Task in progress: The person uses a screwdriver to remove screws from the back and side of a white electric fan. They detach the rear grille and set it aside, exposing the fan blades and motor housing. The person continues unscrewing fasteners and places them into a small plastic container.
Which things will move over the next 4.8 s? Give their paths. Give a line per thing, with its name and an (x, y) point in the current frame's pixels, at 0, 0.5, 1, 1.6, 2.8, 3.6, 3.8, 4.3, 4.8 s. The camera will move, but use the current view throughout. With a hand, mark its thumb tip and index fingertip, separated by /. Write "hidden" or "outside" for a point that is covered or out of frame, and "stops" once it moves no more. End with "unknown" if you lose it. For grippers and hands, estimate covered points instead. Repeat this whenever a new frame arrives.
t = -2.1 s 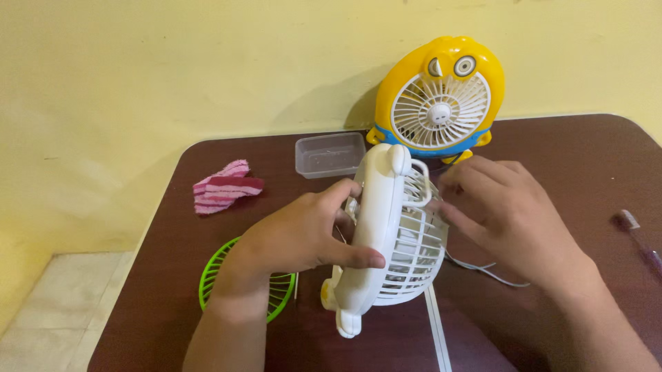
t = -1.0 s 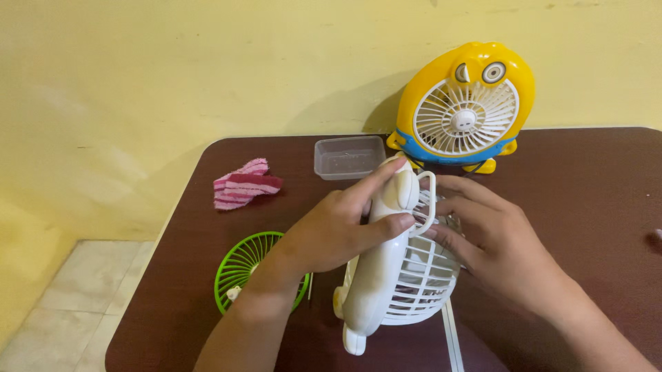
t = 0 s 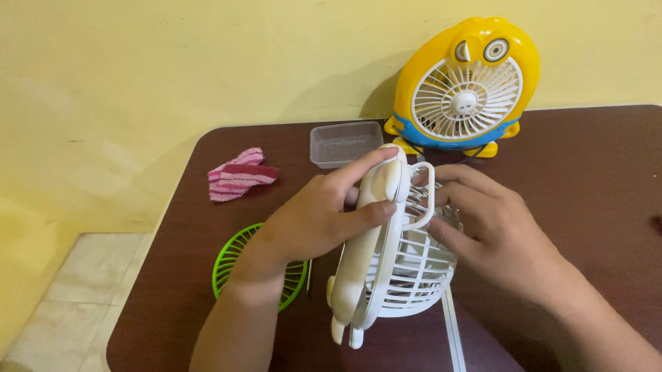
white electric fan: (393, 248) (394, 249) (393, 252) (393, 255) (380, 231) (394, 237) (406, 235) (403, 226) (401, 225)
red and black screwdriver: (309, 273) (309, 273) (309, 273) (309, 273) (309, 273) (309, 273) (309, 273) (309, 273) (298, 219)
left hand: (393, 211)/(392, 152) (396, 226)/(388, 160) (394, 225)/(399, 169) (402, 232)/(404, 168) (337, 223)/(343, 181) (353, 176)/(359, 160) (362, 172)/(368, 156) (316, 209)/(300, 201) (317, 217)/(304, 218)
right hand: (430, 226)/(431, 209) (426, 235)/(424, 212) (429, 240)/(425, 206) (427, 239)/(424, 214) (427, 188)/(423, 159) (445, 178)/(433, 160) (451, 168)/(439, 144) (450, 162)/(440, 140) (446, 161)/(435, 139)

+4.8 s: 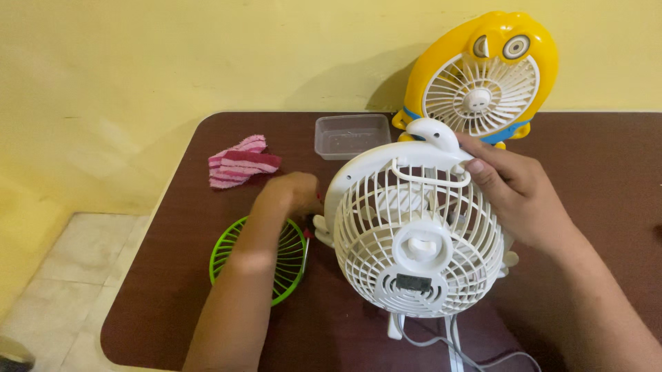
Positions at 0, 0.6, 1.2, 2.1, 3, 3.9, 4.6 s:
red and black screwdriver: (311, 219) (328, 142) (422, 200) (468, 209) (422, 210) (424, 230) (448, 225)
left hand: (324, 213)/(311, 212) (323, 152)/(288, 104) (428, 215)/(407, 196) (456, 264)/(492, 247) (438, 232)/(415, 191) (470, 262)/(464, 257) (461, 285)/(455, 249)
right hand: (469, 162)/(456, 138) (474, 168)/(459, 139) (471, 174)/(459, 142) (474, 169)/(461, 139) (468, 171)/(459, 143) (460, 182)/(449, 150) (463, 171)/(453, 138)

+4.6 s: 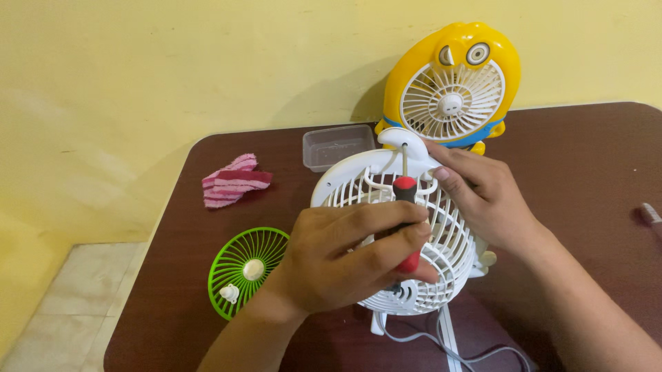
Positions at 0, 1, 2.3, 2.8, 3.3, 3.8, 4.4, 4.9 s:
red and black screwdriver: (407, 215) (398, 207) (381, 196) (363, 215) (329, 208) (274, 188) (338, 193) (363, 191)
left hand: (431, 273)/(418, 238) (408, 244)/(385, 216) (372, 237)/(396, 206) (404, 241)/(364, 215) (354, 213)/(311, 192) (255, 189)/(254, 173) (389, 212)/(360, 159) (409, 225)/(373, 153)
right hand: (437, 172)/(426, 143) (439, 170)/(432, 143) (436, 168)/(430, 141) (441, 177)/(423, 160) (443, 185)/(413, 172) (435, 181)/(412, 166) (421, 203)/(404, 164) (423, 196)/(411, 165)

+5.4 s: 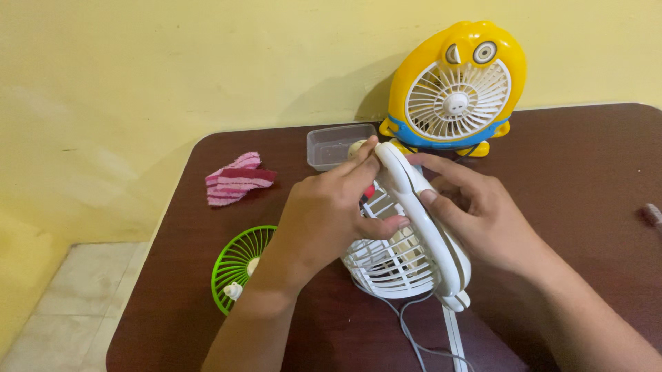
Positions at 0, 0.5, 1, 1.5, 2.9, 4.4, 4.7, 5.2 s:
white electric fan: (405, 227) (403, 230) (399, 233) (399, 234) (390, 236) (392, 230) stops
left hand: (406, 223)/(380, 144) (405, 230)/(383, 146) (398, 230)/(389, 155) (395, 233)/(389, 162) (389, 235)/(389, 157) (395, 232)/(388, 152) stops
right hand: (424, 198)/(412, 164) (414, 186)/(399, 154) (412, 190)/(399, 157) (411, 191)/(392, 148) (413, 191)/(393, 148) (411, 186)/(399, 141) (413, 186)/(402, 140) (417, 185)/(402, 140)

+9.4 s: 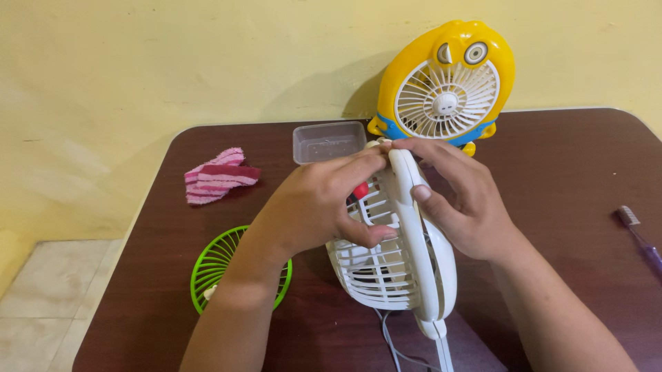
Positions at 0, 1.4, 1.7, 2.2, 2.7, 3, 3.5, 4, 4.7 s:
white electric fan: (395, 236) (448, 216) (468, 216) (478, 227) (401, 235) (369, 242) (352, 246) stops
red and black screwdriver: (359, 192) (338, 219) (348, 216) (346, 232) (301, 189) (295, 181) (278, 225) (367, 304) (391, 325)
left hand: (392, 237)/(387, 156) (366, 227)/(365, 199) (379, 225)/(374, 187) (369, 228)/(370, 221) (322, 190)/(327, 176) (320, 184)/(320, 159) (280, 231)/(282, 185) (387, 315)/(382, 289) (378, 336)/(401, 307)
right hand: (418, 192)/(401, 143) (530, 172)/(518, 135) (562, 178)/(552, 139) (591, 194)/(579, 163) (494, 288)/(487, 259) (435, 309)/(433, 290) (403, 335)/(402, 306) (387, 341)/(392, 316) (393, 338)/(402, 306)

